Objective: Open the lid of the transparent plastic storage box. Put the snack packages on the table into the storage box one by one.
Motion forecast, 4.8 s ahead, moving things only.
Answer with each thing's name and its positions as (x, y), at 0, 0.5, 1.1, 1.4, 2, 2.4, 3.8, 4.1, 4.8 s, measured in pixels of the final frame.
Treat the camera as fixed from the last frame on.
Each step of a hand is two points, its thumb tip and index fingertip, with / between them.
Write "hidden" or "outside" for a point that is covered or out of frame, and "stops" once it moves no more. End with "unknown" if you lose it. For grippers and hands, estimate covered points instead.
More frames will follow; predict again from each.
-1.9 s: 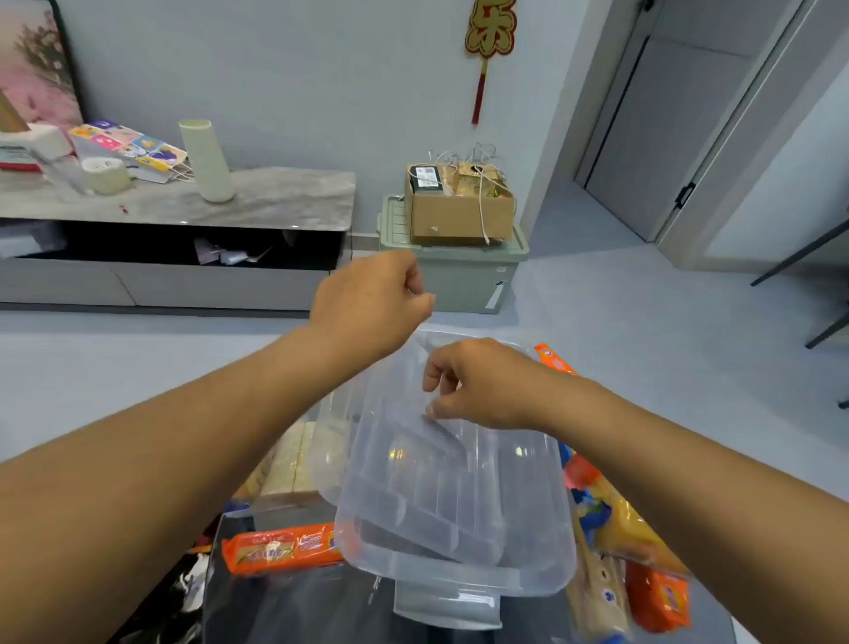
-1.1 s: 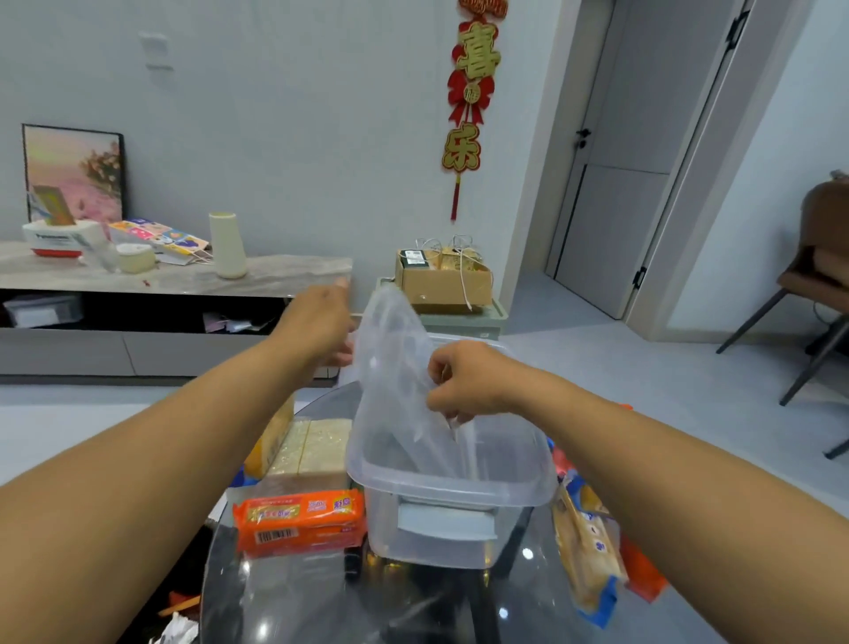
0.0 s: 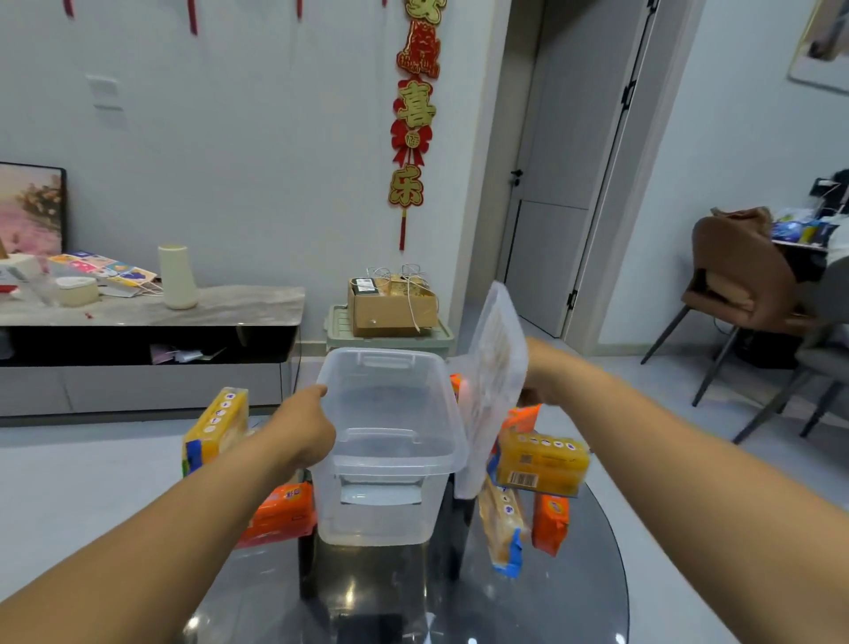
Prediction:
clear plastic lid: (488, 385) (461, 442) stops
small yellow snack pack: (543, 463) (543, 463) (539, 463) (496, 316) (357, 413) (350, 414) stops
beige snack pack with blue ends: (501, 527) (501, 527) (501, 527) (501, 527) (501, 527) (501, 527) (501, 527) (507, 521) (396, 292)
left hand: (315, 428)/(321, 377) (322, 428)/(321, 393) (326, 424)/(327, 399) (321, 409)/(323, 379) (329, 421)/(310, 370) (335, 419)/(321, 365) (317, 421)/(312, 368) (320, 421)/(309, 365) (321, 428)/(313, 367)
right hand: (487, 382)/(485, 387) (461, 415)/(467, 418) (533, 477)/(514, 441) (474, 321)/(498, 307) (365, 412)/(364, 396) (359, 370)/(364, 366) (449, 356)/(452, 382) (487, 463)/(511, 456) (386, 282)/(395, 263)

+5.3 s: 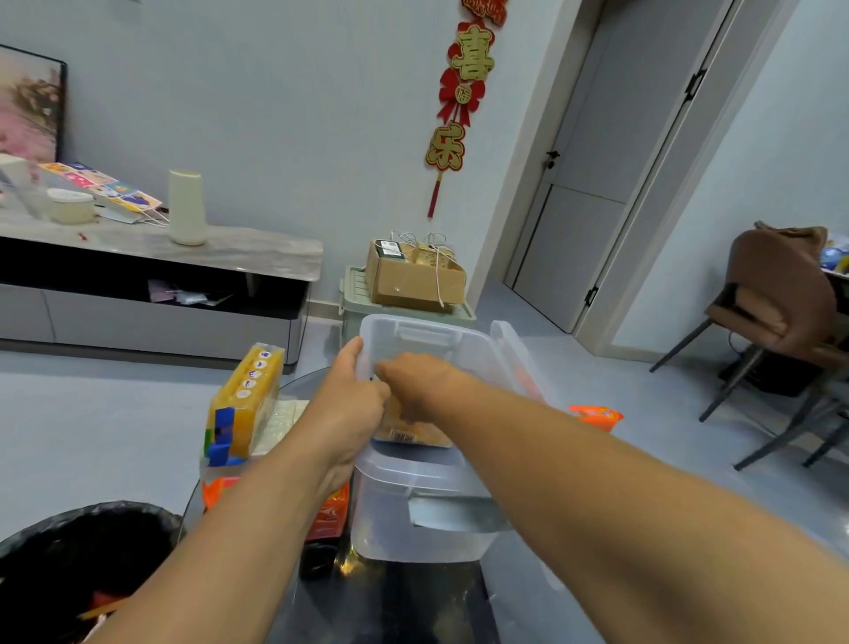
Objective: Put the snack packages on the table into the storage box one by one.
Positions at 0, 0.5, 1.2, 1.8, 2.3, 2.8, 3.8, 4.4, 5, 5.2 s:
beige snack pack with blue ends: (411, 428) (429, 412) stops
orange snack pack: (594, 418) (594, 418) (508, 238) (427, 437) (438, 439) stops
orange snack pack: (637, 540) (637, 540) (637, 540) (637, 540) (637, 540) (637, 540) (430, 453) (446, 457) stops
blue and yellow snack pack: hidden hidden hidden hidden hidden hidden hidden hidden (567, 391) (576, 343)
left hand: (379, 395)/(361, 333) (381, 395)/(362, 331) (386, 397)/(372, 336) (386, 399)/(375, 333) (390, 400)/(382, 338) (391, 409)/(368, 343) (377, 374)/(401, 352) (386, 386)/(412, 374) (385, 377)/(403, 353) (386, 379)/(400, 354)
right hand: (408, 411)/(389, 378) (559, 311)/(549, 316) (503, 252)/(500, 222) (426, 443)/(402, 402) (428, 352)/(444, 343) (604, 474)/(638, 460) (419, 446)/(430, 439) (580, 370)/(595, 371) (571, 391)/(584, 396) (577, 339)/(575, 345)

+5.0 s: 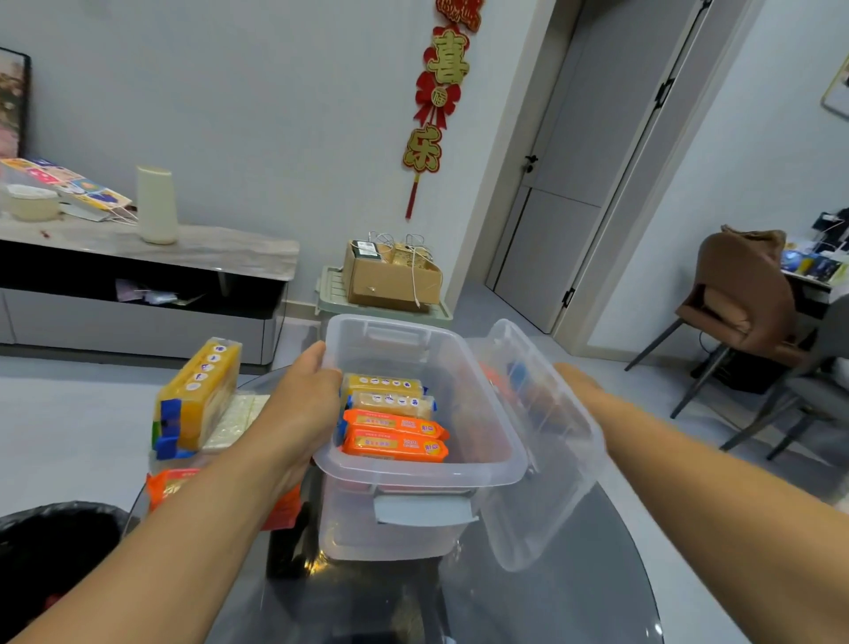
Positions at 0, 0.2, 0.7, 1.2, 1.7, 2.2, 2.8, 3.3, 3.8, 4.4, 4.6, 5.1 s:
blue and yellow snack pack: (528, 385) (532, 337) (411, 350) (386, 491) (376, 471) stops
orange snack pack: (496, 381) (496, 381) hidden hidden hidden hidden (421, 422) (390, 516) stops
large yellow and blue snack pack: (196, 396) (196, 396) (196, 396) (196, 396) (196, 396) (196, 396) (196, 396) (196, 396) (238, 353) (299, 289) (412, 329) (425, 408)
left hand: (337, 368)/(356, 344) (338, 370)/(354, 346) (329, 358)/(324, 328) (327, 359)/(325, 325) (338, 370)/(344, 321) (342, 351)/(335, 316) (332, 353)/(350, 337) (331, 349)/(334, 328) (244, 359)/(196, 299) (290, 272)/(326, 294) (351, 322)/(335, 292) (344, 381)/(345, 335)
right hand: (530, 384)/(544, 389) (530, 332)/(531, 338) (421, 360)/(406, 362) (401, 456)/(403, 458) (504, 289)/(499, 290) (493, 373)/(497, 381) (436, 417)/(416, 401) (401, 464)/(401, 458) (321, 328)/(299, 324) (316, 250)/(330, 271) (396, 291)/(413, 287) (416, 367)/(413, 366)

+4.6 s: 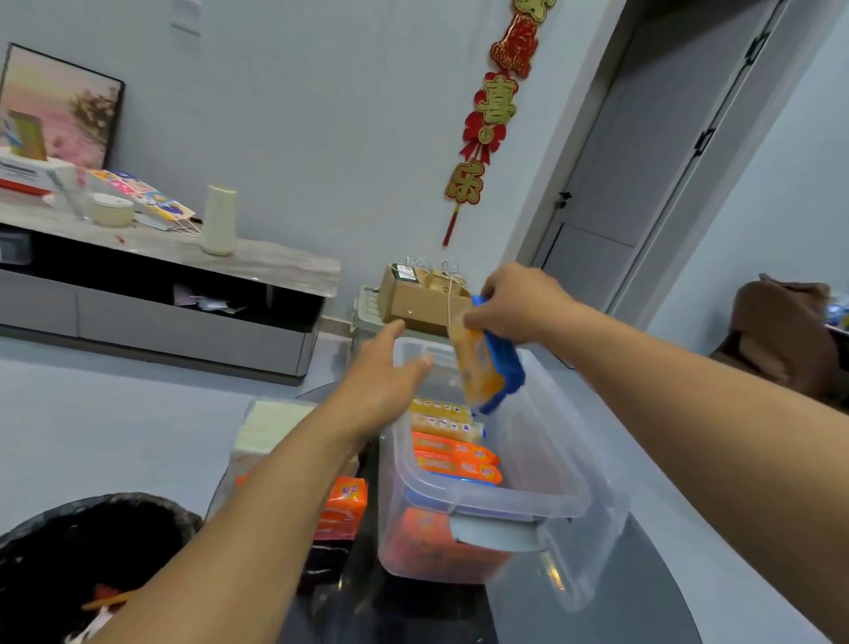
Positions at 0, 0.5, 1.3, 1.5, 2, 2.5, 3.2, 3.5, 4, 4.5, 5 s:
large yellow and blue snack pack: (486, 359) (482, 434) (492, 470) stops
orange snack pack: (325, 507) (325, 507) (325, 507) (325, 507) (325, 507) (325, 386) (523, 448) (526, 444) (500, 411) (470, 393) (447, 413)
left hand: (429, 348)/(410, 318) (413, 402)/(413, 358) (415, 400)/(411, 361) (416, 387)/(409, 358) (309, 356)/(315, 328) (256, 318)/(268, 313) (421, 412)/(427, 357) (421, 414)/(427, 358) (422, 415)/(422, 356) (424, 417)/(417, 354) (425, 418)/(411, 348)
right hand: (468, 321)/(481, 318) (472, 394)/(469, 392) (479, 445)/(493, 451) (488, 446)/(490, 438) (354, 357)/(358, 372) (290, 395)/(308, 365) (521, 475)/(499, 436) (506, 421)/(541, 432) (496, 424)/(509, 406) (474, 411)/(476, 400) (433, 429)/(426, 380)

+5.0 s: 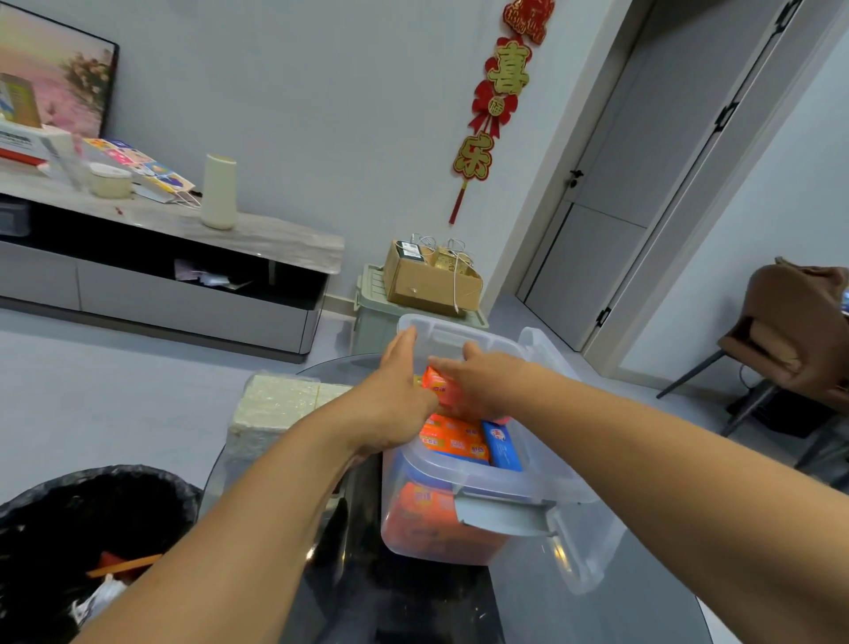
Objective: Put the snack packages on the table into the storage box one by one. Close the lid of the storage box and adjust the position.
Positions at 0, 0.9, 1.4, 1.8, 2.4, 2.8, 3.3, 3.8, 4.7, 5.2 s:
clear plastic lid: (581, 485) (581, 485) (581, 485) (581, 485) (688, 384) (598, 398) (545, 405) (547, 404) (506, 361) (502, 358)
clear plastic storage box: (464, 449) (464, 449) (464, 449) (464, 449) (464, 449) (464, 449) (472, 456) (458, 449) (441, 416) (450, 411)
orange snack pack: (442, 518) (442, 518) (442, 518) (442, 518) (442, 518) (442, 518) (442, 518) (380, 491) (354, 425) (366, 422)
large yellow and blue snack pack: (501, 446) (501, 446) (501, 446) hidden hidden hidden hidden (495, 512) (462, 466) (465, 461)
orange snack pack: (451, 392) (463, 379) (463, 379) (463, 379) (463, 379) (463, 379) (463, 379) (503, 401) (492, 417) (497, 411)
pale cream snack pack: (292, 408) (282, 421) (430, 280) (471, 424) (491, 426) (491, 426) (491, 426) (462, 421) (445, 394) (451, 392)
left hand: (428, 396)/(415, 323) (224, 332)/(235, 346) (367, 317)/(389, 331) (436, 362)/(421, 334) (444, 327)/(431, 352) (453, 268)/(457, 312) (431, 368)/(423, 372) (422, 378)/(379, 397) (351, 331)/(346, 332) (379, 322)/(355, 333)
right hand: (437, 407)/(429, 358) (303, 462)/(268, 373) (444, 319)/(430, 254) (460, 464)/(443, 393) (612, 307)/(614, 308) (454, 288)/(459, 317) (537, 383)/(539, 408) (512, 408)/(508, 417) (549, 394)/(527, 382) (554, 389)/(529, 379)

